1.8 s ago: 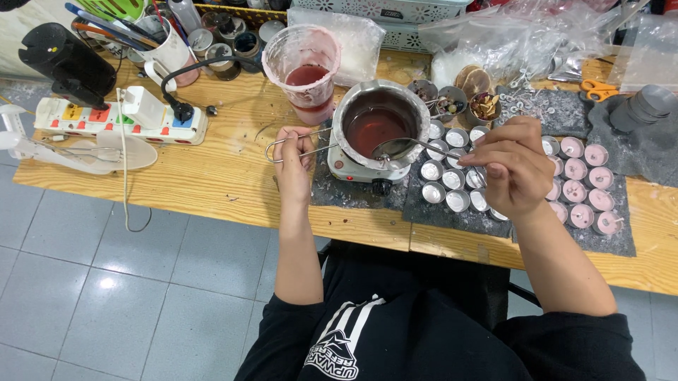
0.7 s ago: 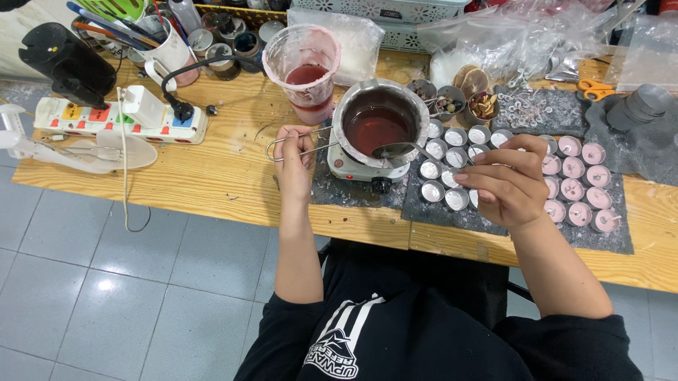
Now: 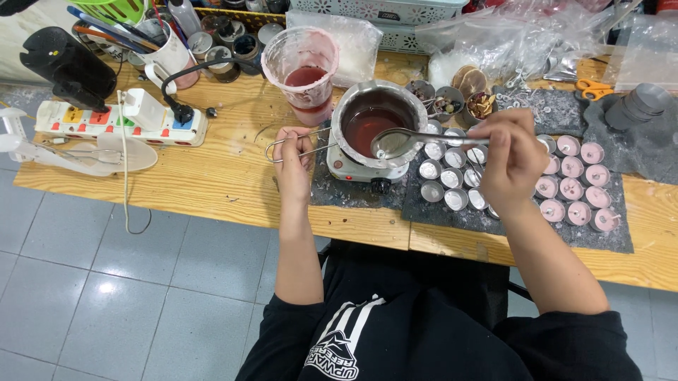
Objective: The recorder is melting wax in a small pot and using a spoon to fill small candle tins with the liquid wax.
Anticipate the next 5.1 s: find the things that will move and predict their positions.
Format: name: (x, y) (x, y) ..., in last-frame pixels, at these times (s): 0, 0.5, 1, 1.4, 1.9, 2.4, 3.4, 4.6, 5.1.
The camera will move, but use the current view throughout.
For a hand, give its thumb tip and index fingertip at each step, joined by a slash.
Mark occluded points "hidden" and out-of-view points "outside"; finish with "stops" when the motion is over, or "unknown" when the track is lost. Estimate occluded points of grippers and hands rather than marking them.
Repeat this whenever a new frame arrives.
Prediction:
metal spoon: (429, 139) (536, 104) (631, 89) (618, 81) (501, 106) (448, 118) stops
small metal pot with wire handle: (378, 124) (378, 124) (378, 124) (378, 124) (378, 124) (378, 118) (392, 126) (397, 123) (400, 124)
metal tweezers: (475, 166) (475, 166) (475, 166) (475, 166) (475, 166) (475, 166) (617, 145) (606, 153) (589, 147)
left hand: (292, 131)/(306, 134) (290, 133)/(302, 134) (289, 142)/(303, 141) (290, 144)/(304, 144) (293, 146)/(307, 145) (301, 153)/(309, 152) (432, 202)/(428, 184) (462, 194)/(466, 172) (445, 200)/(436, 183)
right hand: (493, 130)/(470, 135) (617, 99)/(585, 108) (669, 86)/(641, 92) (609, 95)/(601, 98) (512, 88)/(492, 90) (460, 95)/(449, 92) (602, 138)/(607, 127) (608, 152)/(628, 156) (592, 149)/(614, 145)

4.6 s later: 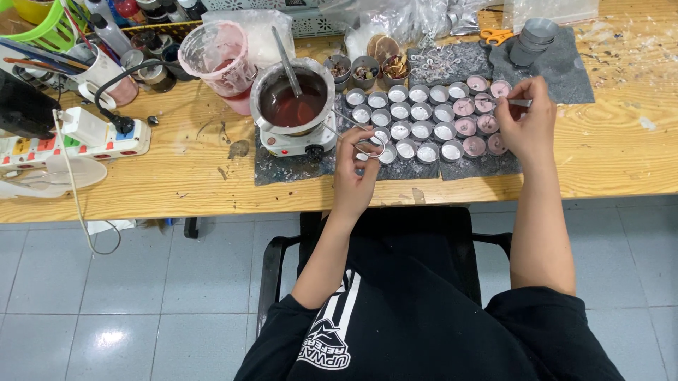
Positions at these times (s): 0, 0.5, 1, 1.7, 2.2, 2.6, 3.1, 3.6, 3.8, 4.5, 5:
metal spoon: (287, 66) (287, 66) (287, 66) (287, 66) (287, 66) (287, 66) (276, 70) (229, 45) (232, 44) (243, 58) (228, 54)
small metal pot with wire handle: (292, 97) (291, 96) (282, 100) (273, 103) (276, 97) (281, 101) stops
metal tweezers: (506, 102) (492, 99) (501, 85) (305, 101) (398, 112) (385, 128) hidden hidden hidden hidden hidden
pink tealight candle: (463, 107) (463, 107) (447, 91) (266, 109) (245, 94) (245, 94) (245, 94) (245, 94) (245, 94) (245, 94) hidden
left hand: (376, 155)/(372, 134) (363, 164)/(348, 149) (300, 163)/(281, 161) (230, 156)/(240, 158) (225, 150)/(237, 152) (224, 146)/(234, 146) stops
right hand: (500, 98)/(514, 97) (487, 98)/(502, 90) (496, 82)/(512, 75) (315, 110)/(317, 99) (399, 116)/(406, 114) (392, 134)/(398, 126) (322, 80)/(318, 85) (312, 76)/(310, 77) (311, 77)/(309, 75) (319, 68)/(314, 73) (306, 102)/(304, 98)

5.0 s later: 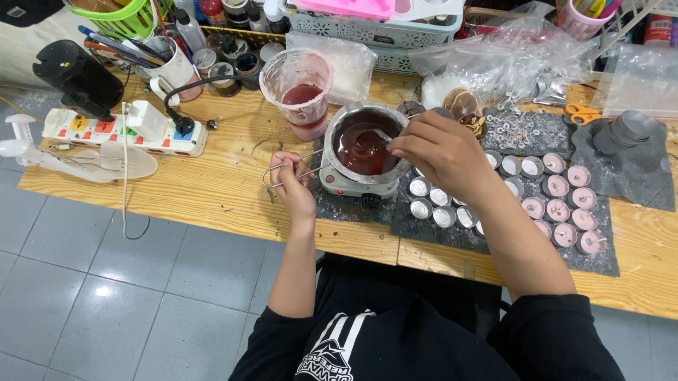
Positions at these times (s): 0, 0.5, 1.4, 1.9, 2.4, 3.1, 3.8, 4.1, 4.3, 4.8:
metal spoon: (383, 137) (388, 144) (402, 158) (405, 155) (396, 153) (389, 152) (392, 142) (391, 144) (391, 151) (401, 148)
left hand: (287, 159)/(298, 161) (288, 157)/(298, 159) (323, 182)/(309, 157) (326, 189)/(314, 165) (329, 187)/(317, 165) stops
right hand: (395, 152)/(394, 147) (406, 150)/(400, 145) (413, 149)/(411, 146) (412, 149)/(410, 145) (407, 152)/(405, 146) (405, 146)/(404, 145) (409, 145)/(407, 141) (401, 150)/(401, 146) (407, 141)/(405, 142) (419, 145)/(420, 146)

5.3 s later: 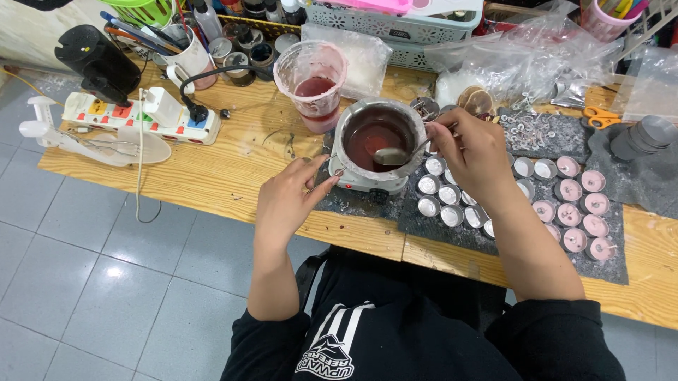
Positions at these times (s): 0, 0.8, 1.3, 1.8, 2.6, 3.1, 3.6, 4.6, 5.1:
metal spoon: (409, 151) (407, 148) (405, 135) (397, 135) (396, 138) (401, 136) (399, 128) stops
right hand: (431, 126)/(434, 130) (426, 123)/(428, 126) (415, 130)/(422, 128) (411, 143)/(410, 141) (411, 141)/(411, 138) (416, 133)/(420, 134) (412, 140)/(417, 134) (408, 142)/(412, 137) (408, 148)/(411, 142)

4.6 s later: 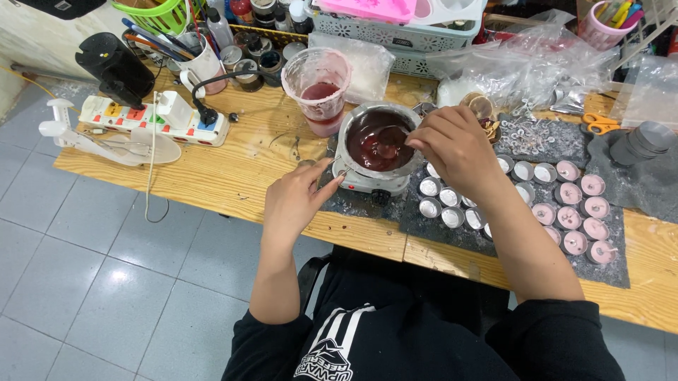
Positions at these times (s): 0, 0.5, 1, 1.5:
right hand: (410, 143)/(414, 139) (409, 149)/(412, 144) (414, 147)/(415, 141) (425, 125)/(425, 130)

